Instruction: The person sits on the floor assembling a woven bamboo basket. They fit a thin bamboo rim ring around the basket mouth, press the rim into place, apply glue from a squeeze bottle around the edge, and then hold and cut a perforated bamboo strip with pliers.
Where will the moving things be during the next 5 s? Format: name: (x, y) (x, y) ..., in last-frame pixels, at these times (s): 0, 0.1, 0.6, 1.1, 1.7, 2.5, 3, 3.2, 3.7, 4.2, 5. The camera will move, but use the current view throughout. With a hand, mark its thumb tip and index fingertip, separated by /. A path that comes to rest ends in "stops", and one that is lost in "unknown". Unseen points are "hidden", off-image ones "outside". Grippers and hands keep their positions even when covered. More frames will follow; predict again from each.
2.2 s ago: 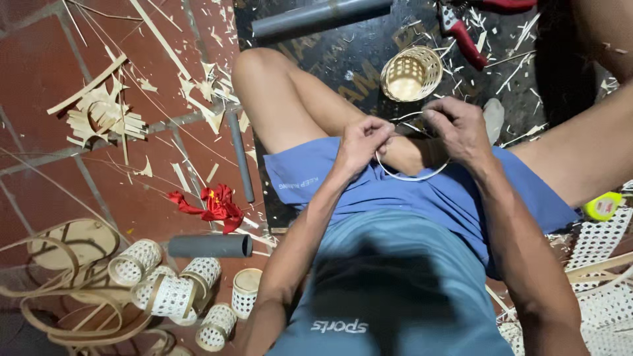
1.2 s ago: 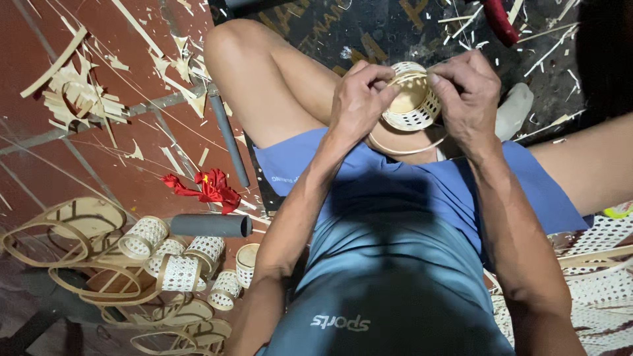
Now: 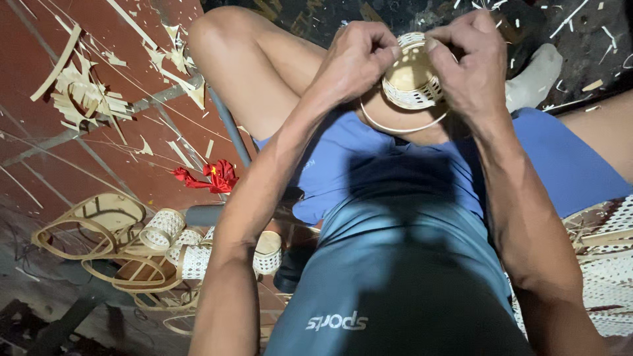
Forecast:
small woven bamboo basket: (413, 72) (412, 70) (431, 75) (432, 80) (426, 80) (422, 87) (423, 81) (425, 85) (424, 84) (421, 89) (429, 80)
thin bamboo rim strip: (404, 132) (403, 128) (403, 138) (394, 140) (391, 140) (412, 144) (415, 143) (420, 152) (415, 143) (432, 152) (502, 88)
left hand: (397, 49)/(391, 50) (395, 47)/(393, 45) (401, 66)/(400, 66) (402, 76)/(401, 78) (396, 77)/(398, 78) (408, 75)/(401, 71) (404, 78)/(393, 75) (403, 93)/(391, 89) (412, 65)/(408, 59) (414, 64)/(410, 61) (406, 95)/(402, 91)
right hand: (435, 50)/(437, 42) (433, 50)/(430, 39) (426, 74)/(424, 71) (411, 60)/(408, 65) (400, 63)/(397, 68) (424, 64)/(423, 55) (437, 54)/(436, 42) (438, 55)/(443, 51) (437, 49)/(439, 39) (431, 52)/(432, 46) (406, 72)/(408, 79)

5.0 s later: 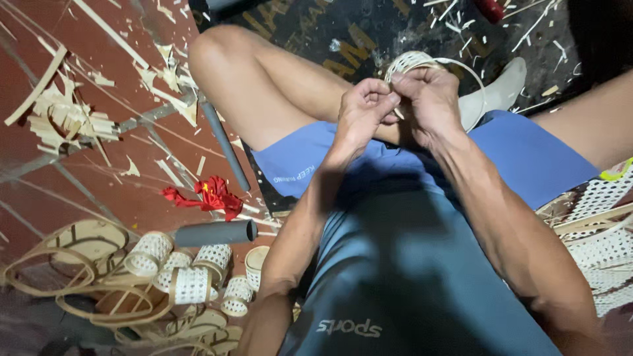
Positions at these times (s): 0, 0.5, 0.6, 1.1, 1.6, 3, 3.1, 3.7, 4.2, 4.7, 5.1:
thin bamboo rim strip: (479, 84) (484, 83) (484, 83) (465, 62) (446, 140) (449, 132) (437, 136) (487, 77) (487, 81) (493, 69) (486, 42)
left hand: (396, 96)/(391, 93) (396, 94)/(394, 89) (396, 95)/(394, 90) (396, 90)/(394, 85) (396, 91)/(391, 87) (397, 82)/(389, 80) (399, 84)/(391, 80) (402, 97)/(399, 89) (399, 95)/(397, 87) (406, 91)/(400, 88) (399, 74)/(401, 59)
right hand: (396, 75)/(398, 81) (396, 77)/(398, 81) (397, 80)/(399, 83) (411, 93)/(408, 83) (417, 67)/(419, 59) (407, 66)/(408, 58) (418, 67)/(425, 48) (399, 84)/(404, 85) (404, 81)/(407, 80) (412, 70)/(409, 68) (429, 84)/(422, 74)

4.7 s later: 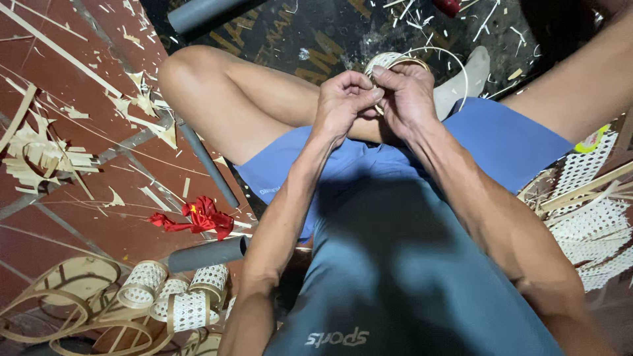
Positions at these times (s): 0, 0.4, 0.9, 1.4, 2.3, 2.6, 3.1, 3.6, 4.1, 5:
small woven bamboo basket: (396, 79) (396, 75) (383, 134) (377, 155) (387, 158) (367, 120) (375, 131) (371, 144) (374, 139) (372, 132)
thin bamboo rim strip: (457, 59) (446, 34) (413, 60) (402, 82) (417, 97) (418, 80) (446, 147) (434, 165) (435, 100) (409, 75)
left hand: (378, 90)/(372, 87) (369, 73)/(369, 59) (353, 104)/(363, 91) (353, 137)/(356, 121) (356, 145)/(361, 142) (337, 112)/(340, 92) (355, 133)/(354, 116) (356, 139)/(351, 139) (355, 148)/(357, 143) (351, 143)/(352, 133)
right hand: (381, 68)/(378, 67) (398, 80)/(391, 71) (395, 115)/(410, 93) (385, 135)/(384, 112) (401, 135)/(399, 127) (435, 135)/(425, 113) (377, 114)/(374, 107) (368, 133)/(363, 123) (374, 143)/(370, 139) (360, 125)/(360, 128)

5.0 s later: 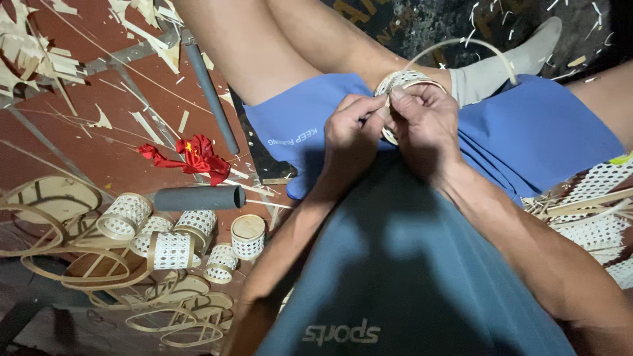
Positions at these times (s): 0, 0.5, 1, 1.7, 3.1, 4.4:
small woven bamboo basket: (409, 103) (412, 103) (409, 109) (422, 128) (427, 143) (429, 103)
thin bamboo rim strip: (473, 42) (475, 29) (477, 42) (529, 54) (530, 57) (527, 35)
left hand: (383, 112)/(386, 100) (387, 110)/(390, 99) (388, 105)/(391, 87) (396, 119)/(400, 105) (418, 125)/(411, 120) (397, 98)/(402, 84)
right hand: (398, 92)/(396, 96) (401, 85)/(399, 91) (418, 89)/(417, 72) (440, 111)/(433, 94) (439, 116)/(447, 111) (442, 112)/(431, 93)

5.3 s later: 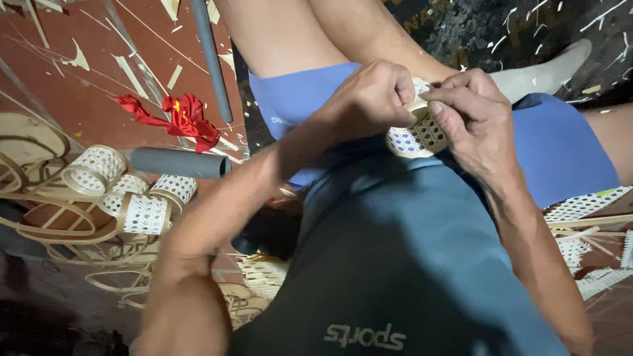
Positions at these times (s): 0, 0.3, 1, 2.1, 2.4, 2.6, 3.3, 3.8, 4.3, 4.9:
small woven bamboo basket: (417, 121) (413, 124) (428, 84) (428, 86) (428, 83) (427, 84) (434, 87) (448, 6) outside outside
thin bamboo rim strip: hidden hidden (516, 72) (518, 85) (518, 80) (518, 80) (509, 41) outside outside outside
left hand: (407, 119)/(399, 104) (408, 122)/(393, 110) (407, 108)/(399, 97) (402, 113)/(399, 102) (403, 110)/(399, 99) (398, 112)/(396, 100) (407, 83)/(411, 67) outside outside (436, 39)/outside
right hand: (433, 107)/(430, 99) (424, 107)/(423, 101) (411, 85)/(418, 83) (410, 92)/(417, 89) (408, 90)/(412, 86) (401, 88)/(408, 90) (451, 89)/(449, 70) outside outside outside

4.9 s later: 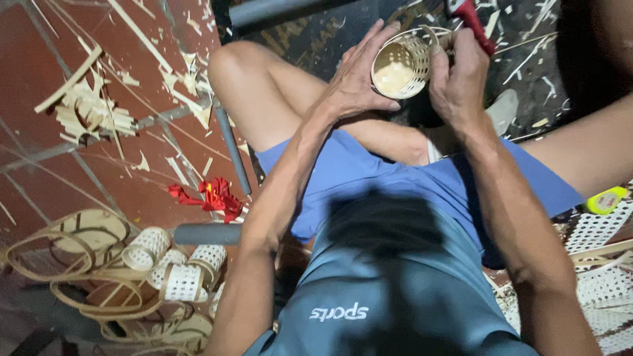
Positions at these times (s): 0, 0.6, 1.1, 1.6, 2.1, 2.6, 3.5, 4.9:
thin bamboo rim strip: (435, 30) outside stops
wider curved bamboo strip: hidden (546, 19) (418, 128) (364, 138) (315, 30) (336, 29) (345, 48) (347, 28)
dark metal cutting tool: hidden outside outside outside outside (407, 78) (411, 110) (488, 77)
left hand: (393, 108)/(392, 28) (379, 95)/(367, 49) (345, 75)/(361, 77) (314, 137)/(325, 129) (332, 78)/(337, 57) (380, 65)/(382, 44) (381, 92)/(380, 80) (338, 87)/(332, 64)
right hand: (442, 47)/(445, 53) (541, 27)/(556, 15) (413, 132)/(416, 83) outside outside (423, 118)/(426, 84) (421, 142)/(423, 132) (481, 106)/(481, 87)

